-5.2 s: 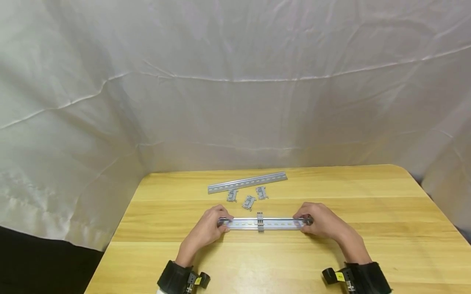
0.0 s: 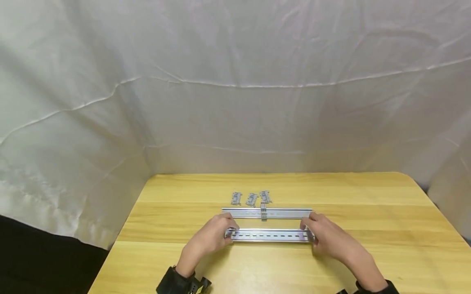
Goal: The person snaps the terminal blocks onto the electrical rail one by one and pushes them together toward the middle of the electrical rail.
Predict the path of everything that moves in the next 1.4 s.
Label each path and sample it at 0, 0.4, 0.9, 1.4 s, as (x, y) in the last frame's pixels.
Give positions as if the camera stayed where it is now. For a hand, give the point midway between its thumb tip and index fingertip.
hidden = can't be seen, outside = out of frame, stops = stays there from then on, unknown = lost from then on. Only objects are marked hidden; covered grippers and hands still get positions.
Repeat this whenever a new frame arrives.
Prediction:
right hand: (311, 236) (309, 236) (310, 237) (287, 208)

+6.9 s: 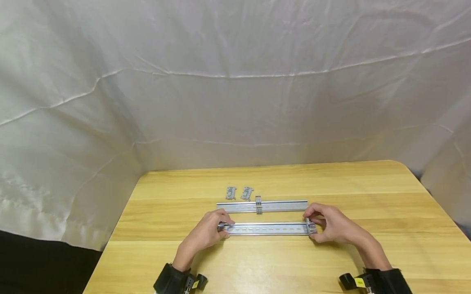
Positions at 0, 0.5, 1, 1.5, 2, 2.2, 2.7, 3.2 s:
gray terminal block: (310, 227) (302, 227) (299, 227) (295, 227) (288, 227) (284, 227) (277, 227) (270, 227)
right hand: (309, 229) (303, 228) (300, 228) (296, 228) (288, 228) (286, 228) (278, 228) (270, 228)

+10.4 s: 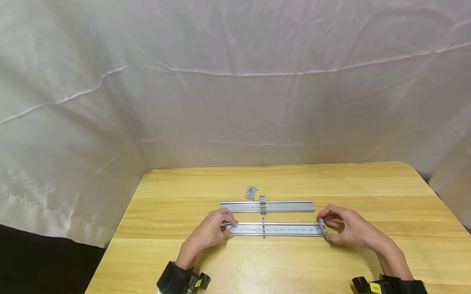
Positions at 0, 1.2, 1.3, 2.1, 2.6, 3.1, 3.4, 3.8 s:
gray terminal block: (322, 228) (315, 229) (313, 228) (301, 228) (296, 227) (289, 227) (285, 227) (279, 227)
right hand: (323, 229) (315, 229) (313, 230) (301, 229) (297, 229) (290, 228) (286, 228) (280, 228)

